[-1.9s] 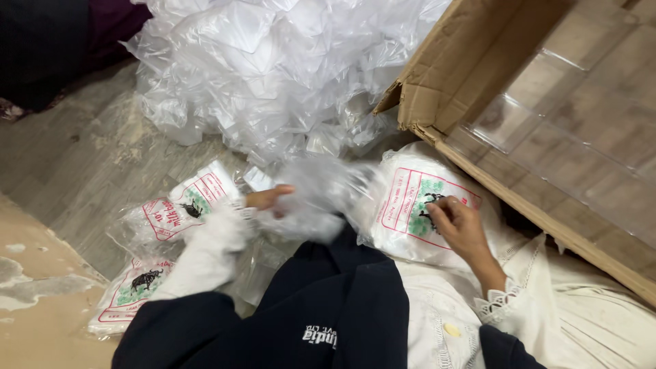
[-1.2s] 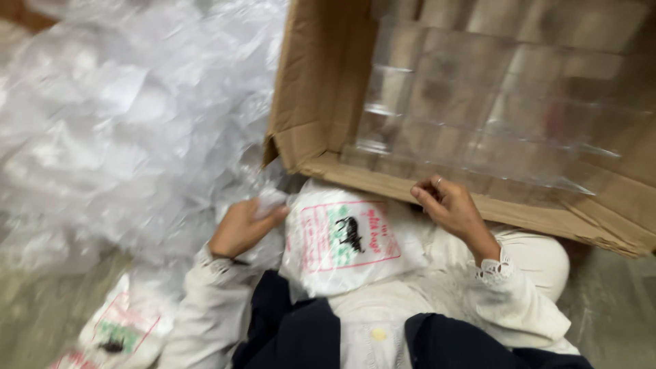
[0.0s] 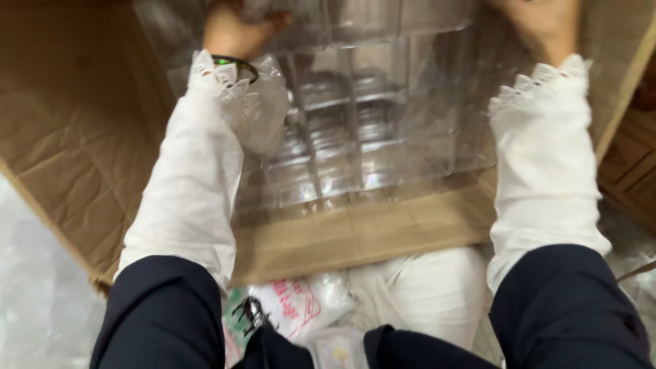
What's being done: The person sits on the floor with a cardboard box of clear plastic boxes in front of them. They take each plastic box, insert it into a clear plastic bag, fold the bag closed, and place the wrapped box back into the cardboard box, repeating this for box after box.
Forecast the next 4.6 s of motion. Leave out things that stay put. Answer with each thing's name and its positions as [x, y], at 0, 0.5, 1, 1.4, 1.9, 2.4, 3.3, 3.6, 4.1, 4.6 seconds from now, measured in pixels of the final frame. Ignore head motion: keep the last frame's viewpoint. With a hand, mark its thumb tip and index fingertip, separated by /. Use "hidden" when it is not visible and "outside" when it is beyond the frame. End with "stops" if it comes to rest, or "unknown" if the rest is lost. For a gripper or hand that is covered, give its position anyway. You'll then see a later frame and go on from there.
clear plastic bag: [266, 108] [254, 229] [170, 186] [189, 130] [193, 140] hidden hidden hidden hidden hidden
clear plastic box: hidden hidden [171, 31] [183, 32] [187, 32] [177, 32] [180, 31] [181, 31] [183, 31] [178, 28]
left hand: [285, 19]/[263, 6] [267, 232]/[243, 223] [172, 144]/[168, 140] [189, 51]/[160, 51] [194, 41]/[165, 42] [199, 45]/[176, 22] [201, 45]/[165, 43] [198, 45]/[165, 45] [203, 42]/[167, 45] [200, 37]/[184, 40]
right hand: [497, 7]/outside [410, 213]/[436, 163] [434, 118]/[463, 86] [437, 6]/outside [413, 4]/outside outside [362, 18]/outside [350, 34]/outside [350, 16]/outside outside

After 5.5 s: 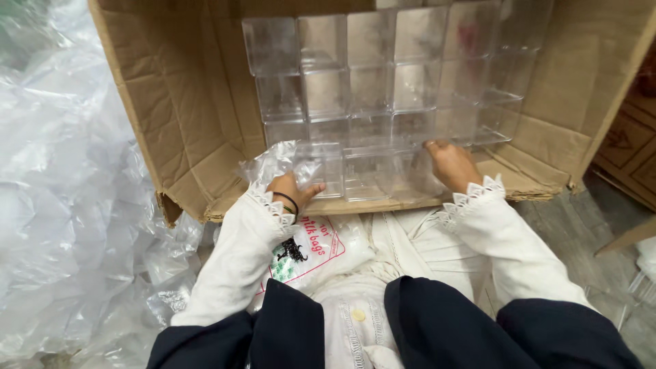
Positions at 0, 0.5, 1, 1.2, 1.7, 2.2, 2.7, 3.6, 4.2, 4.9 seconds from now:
clear plastic bag: [279, 166] [274, 239] [299, 281] [295, 300] [297, 299] [295, 304] [292, 307] [301, 304] [297, 318] [297, 308]
clear plastic box: [418, 172] [405, 183] [320, 266] [308, 272] [301, 267] [303, 285] [301, 288] [312, 283] [306, 303] [309, 291]
clear plastic box: [318, 171] [312, 184] stops
clear plastic box: [369, 174] [361, 185] stops
left hand: [323, 188]/[294, 189] [277, 258]/[258, 199] [300, 283]/[284, 237] [304, 305]/[281, 254] [248, 285]/[261, 241] [290, 299]/[281, 255] [295, 303]/[285, 257] [315, 318]/[295, 263] [273, 287]/[293, 253] [302, 322]/[289, 256]
right hand: [439, 156]/[426, 146] [438, 181]/[426, 167] [314, 301]/[314, 243] [312, 299]/[313, 253] [331, 298]/[319, 267] [316, 306]/[315, 243] [317, 322]/[315, 251] [321, 318]/[319, 257] [320, 338]/[299, 287] [318, 328]/[307, 271]

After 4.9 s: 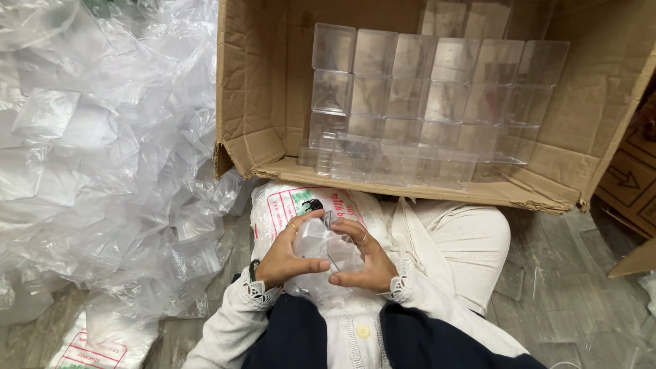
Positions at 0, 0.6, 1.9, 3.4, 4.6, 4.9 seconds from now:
clear plastic bag: [320, 261] [327, 278] [330, 251] [312, 194] [299, 201] [295, 201]
clear plastic box: [333, 249] [341, 269] [349, 231] hidden hidden hidden
clear plastic box: [444, 19] [444, 19] [444, 19] [444, 19] [474, 180] [456, 178]
left hand: [325, 269]/[320, 216] [329, 289]/[330, 239] [342, 250]/[330, 227] [341, 176]/[317, 163] [337, 177]/[309, 170] [334, 178]/[303, 183]
right hand: [336, 284]/[334, 230] [343, 299]/[335, 251] [360, 251]/[374, 201] [430, 75]/[453, 65] [480, 170]/[529, 150] [445, 180]/[472, 159]

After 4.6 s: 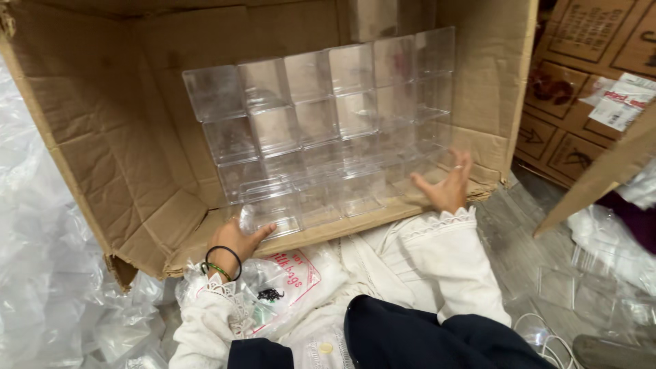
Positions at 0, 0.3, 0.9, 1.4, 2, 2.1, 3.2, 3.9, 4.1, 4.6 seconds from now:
clear plastic bag: [241, 269] [237, 268] [211, 177] [230, 191] [255, 209] [252, 225] [225, 174] [191, 245] [215, 261] [250, 260]
clear plastic box: [410, 182] [394, 184] hidden hidden hidden hidden hidden hidden hidden hidden
clear plastic box: [375, 18] [375, 18] [375, 18] [369, 21] [300, 199] [291, 211] hidden hidden hidden hidden
clear plastic box: [416, 15] [416, 15] [415, 15] [413, 14] [357, 179] [345, 193] hidden hidden hidden hidden
left hand: [274, 228]/[242, 227] [271, 228]/[241, 241] [229, 132]/[224, 128] [373, 20]/[354, 3] [294, 207]/[270, 194] [290, 222]/[261, 204] [236, 96]/[214, 108] [150, 223]/[139, 200] [220, 236]/[203, 214] [270, 237]/[239, 211]
right hand: [412, 174]/[451, 144] [384, 193]/[402, 163] [419, 18]/[446, 1] [399, 17]/[402, 8] [347, 202]/[374, 167] [342, 213]/[370, 178] [278, 105]/[277, 68] [389, 184]/[398, 154] [374, 199]/[391, 168] [423, 183]/[438, 157]

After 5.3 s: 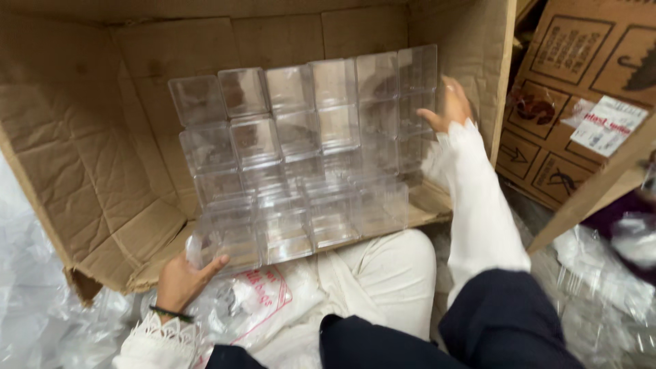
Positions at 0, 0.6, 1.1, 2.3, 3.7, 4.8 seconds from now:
clear plastic bag: [210, 282] [208, 294] [206, 292] [210, 291] hidden [234, 293]
left hand: [225, 261]/[202, 255] [213, 275]/[191, 259] [213, 269]/[195, 251] [214, 268]/[196, 251] [223, 231]/[205, 217] [194, 264]/[223, 243]
right hand: [419, 115]/[443, 79] [406, 89]/[417, 51] [420, 180]/[436, 149] [435, 189]/[450, 157] [388, 148]/[414, 117] [271, 292]/[272, 251]

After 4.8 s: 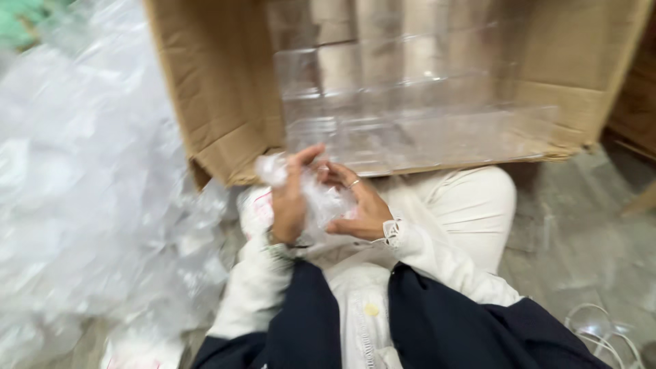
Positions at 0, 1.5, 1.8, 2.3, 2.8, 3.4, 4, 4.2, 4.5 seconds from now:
clear plastic bag: [313, 200] [327, 233] [307, 260] [298, 198] [327, 247] [228, 262] [259, 222] [275, 207] [285, 206]
left hand: [286, 162]/[308, 151] [316, 202]/[327, 210] [259, 255]/[270, 252] [269, 196]/[275, 201] [294, 227]/[298, 239] [180, 246]/[187, 263] [224, 204]/[249, 177] [257, 194]/[278, 182] [289, 195]/[295, 201]
right hand: [342, 209]/[347, 172] [341, 184]/[339, 199] [366, 209]/[358, 196] [338, 156]/[336, 167] [322, 184]/[317, 190] [284, 212]/[284, 201] [291, 223]/[287, 208] [306, 208]/[308, 192] [317, 200]/[315, 183]

